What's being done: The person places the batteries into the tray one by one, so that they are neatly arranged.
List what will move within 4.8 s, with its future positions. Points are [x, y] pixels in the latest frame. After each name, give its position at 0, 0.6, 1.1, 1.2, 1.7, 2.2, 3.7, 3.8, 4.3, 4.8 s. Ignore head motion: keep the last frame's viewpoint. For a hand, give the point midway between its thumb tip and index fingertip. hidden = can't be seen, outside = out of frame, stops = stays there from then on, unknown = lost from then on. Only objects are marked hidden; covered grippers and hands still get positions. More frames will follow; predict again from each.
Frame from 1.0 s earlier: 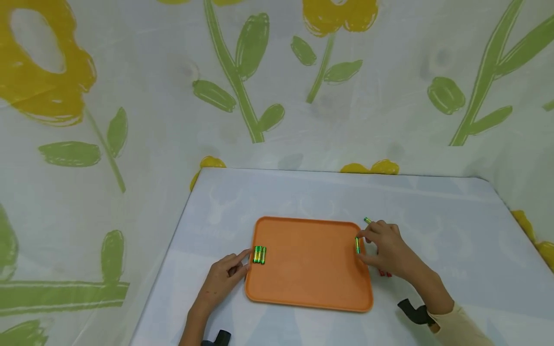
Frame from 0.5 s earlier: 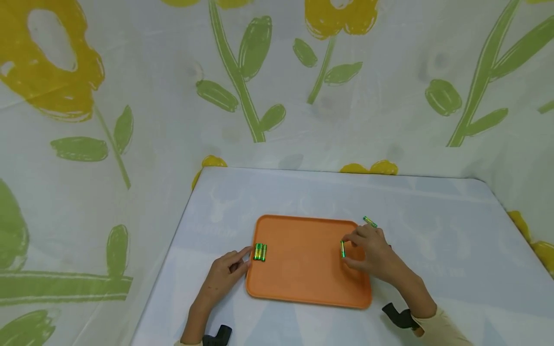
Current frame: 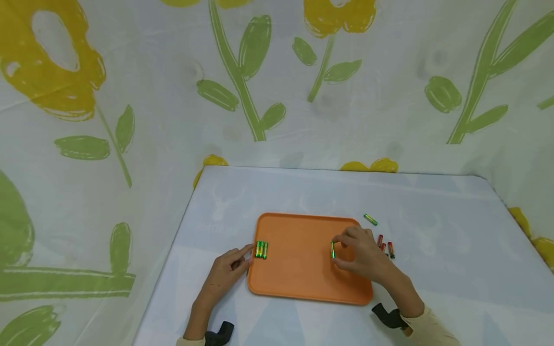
green battery: [333, 250] [321, 249] [309, 248] [305, 248] [292, 250] [283, 250] [269, 250] stops
right hand: [332, 255] [320, 253] [307, 253] [304, 254] [290, 255] [280, 254] [271, 252] [276, 251] [315, 242] [351, 230]

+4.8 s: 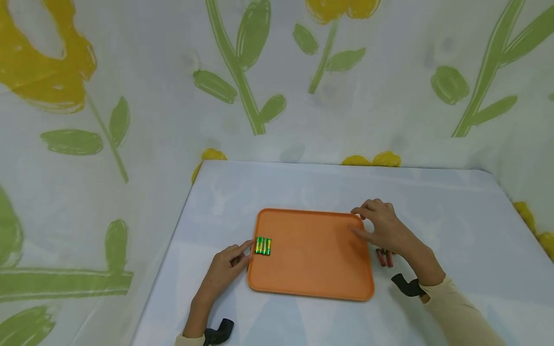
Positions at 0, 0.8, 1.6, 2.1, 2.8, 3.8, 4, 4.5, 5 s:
green battery: [372, 214] [372, 214] [373, 214] [372, 216] [362, 220] [331, 235] [326, 238] [313, 244] [301, 245]
right hand: [353, 226] [377, 216] [372, 217] [373, 219] [362, 225] [331, 240] [326, 242] [312, 247] [300, 249]

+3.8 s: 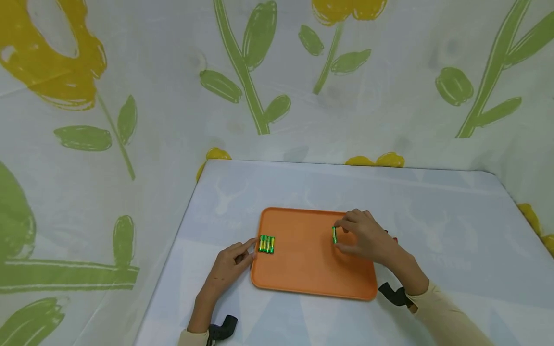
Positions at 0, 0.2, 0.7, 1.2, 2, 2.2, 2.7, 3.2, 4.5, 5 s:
green battery: [335, 235] [330, 237] [317, 243] [304, 244] [288, 244] [284, 244] [280, 244] stops
right hand: [334, 240] [330, 242] [316, 247] [303, 248] [287, 248] [283, 248] [279, 249] [276, 250] [317, 241] [357, 246]

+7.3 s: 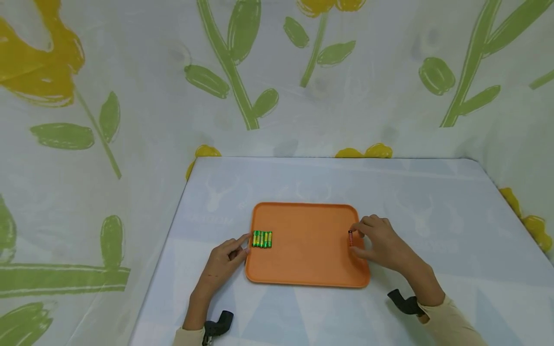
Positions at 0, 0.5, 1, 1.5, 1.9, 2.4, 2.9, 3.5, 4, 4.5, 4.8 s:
red and black battery: [351, 239] [335, 236] [323, 236] [311, 235] [301, 235] [291, 234] [283, 235] [278, 236] [276, 236] stops
right hand: [350, 244] [335, 242] [324, 241] [310, 240] [300, 240] [290, 239] [282, 240] [277, 241] [274, 241] stops

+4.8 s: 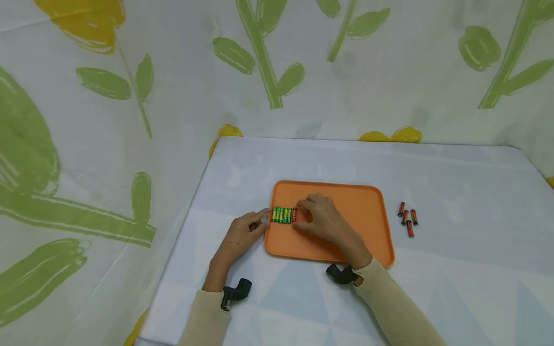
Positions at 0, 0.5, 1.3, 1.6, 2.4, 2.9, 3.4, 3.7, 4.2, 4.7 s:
red and black battery: [409, 229] [409, 229] [409, 229] [409, 229] [409, 229] [409, 229] [393, 226] [383, 224] [368, 222] [353, 219]
right hand: [294, 217] [307, 214] [374, 222] [391, 225] [412, 232] [409, 233] [393, 231] [383, 229] [368, 227] [353, 224]

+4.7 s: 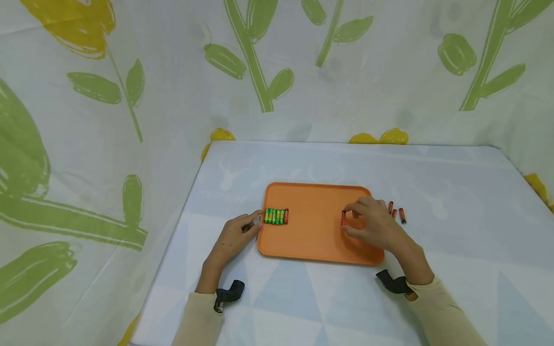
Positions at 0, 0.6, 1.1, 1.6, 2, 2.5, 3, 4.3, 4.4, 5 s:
red and black battery: [344, 218] [331, 217] [323, 216] [314, 218] [309, 217] [303, 217] [300, 219] [292, 220] stops
right hand: [344, 223] [331, 222] [323, 221] [314, 222] [308, 222] [302, 221] [299, 224] [291, 225] stops

